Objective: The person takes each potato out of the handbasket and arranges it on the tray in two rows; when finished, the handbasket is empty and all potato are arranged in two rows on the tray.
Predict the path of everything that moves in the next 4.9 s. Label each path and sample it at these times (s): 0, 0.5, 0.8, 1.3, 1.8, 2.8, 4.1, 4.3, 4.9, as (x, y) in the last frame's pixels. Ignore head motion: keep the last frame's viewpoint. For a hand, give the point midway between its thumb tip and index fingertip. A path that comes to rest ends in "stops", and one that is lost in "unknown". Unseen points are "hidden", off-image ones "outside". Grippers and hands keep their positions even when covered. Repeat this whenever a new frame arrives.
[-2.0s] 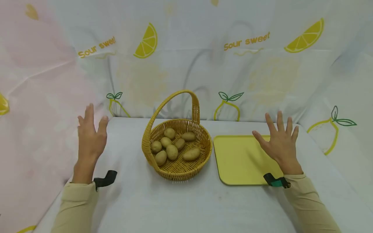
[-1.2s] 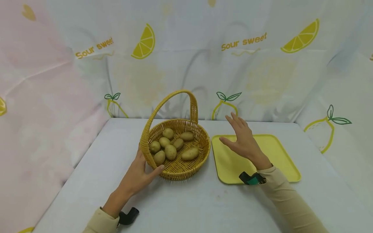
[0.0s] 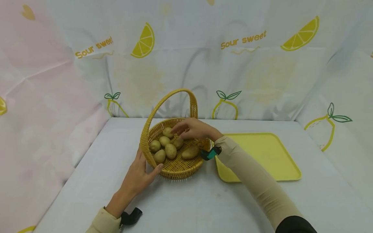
oval potato: (171, 151) (171, 151) (172, 153) (172, 149) (176, 141) (198, 133) (224, 133) (224, 135) (224, 138)
right hand: (171, 136) (164, 145) (168, 153) (166, 151) (169, 142) (193, 133) (219, 133) (219, 134) (219, 137)

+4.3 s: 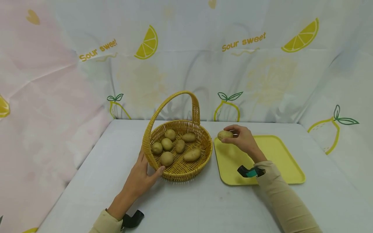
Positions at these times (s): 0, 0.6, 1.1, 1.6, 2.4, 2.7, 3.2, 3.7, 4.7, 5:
right hand: (220, 135) (221, 139) (220, 141) (220, 142) (208, 126) (197, 123) (183, 124) (178, 133) (179, 137) (180, 136)

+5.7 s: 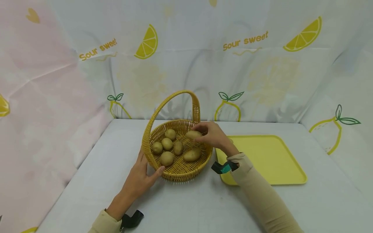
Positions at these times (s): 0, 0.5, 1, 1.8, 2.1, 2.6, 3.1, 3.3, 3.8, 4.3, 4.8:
oblong brown potato: (194, 135) (200, 136) (209, 135) (225, 132) (232, 133) (237, 135) (241, 138) (241, 139) (242, 142) stops
right hand: (189, 136) (195, 137) (204, 136) (221, 133) (228, 134) (234, 136) (237, 138) (238, 139) (237, 141) stops

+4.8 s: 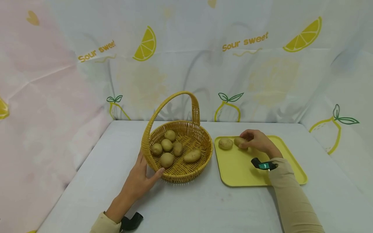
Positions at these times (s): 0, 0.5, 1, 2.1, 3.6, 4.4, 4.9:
round potato: (170, 135) (170, 135) (170, 135) (170, 135) (174, 138) (176, 139) (177, 134)
right hand: (237, 143) (237, 135) (217, 126) (174, 128) (169, 138) (170, 139) (170, 135)

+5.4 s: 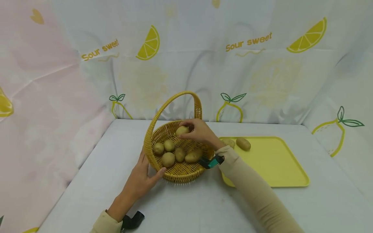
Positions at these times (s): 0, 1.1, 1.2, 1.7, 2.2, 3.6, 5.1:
round potato: (182, 132) (201, 135) (204, 135) (213, 136) (226, 137) (254, 135) (256, 143)
right hand: (175, 132) (195, 134) (197, 134) (207, 136) (220, 136) (250, 133) (254, 140)

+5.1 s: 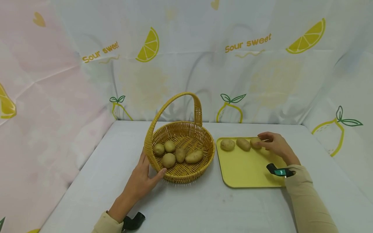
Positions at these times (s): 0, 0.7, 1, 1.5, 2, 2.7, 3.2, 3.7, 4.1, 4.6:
oval brown potato: (180, 155) (180, 155) (180, 155) (180, 155) (180, 155) (180, 156) (180, 153) (183, 143) (193, 140) (204, 140)
right hand: (254, 140) (244, 129) (226, 128) (198, 131) (180, 140) (173, 153) (175, 155) (177, 144) (187, 142) (199, 140)

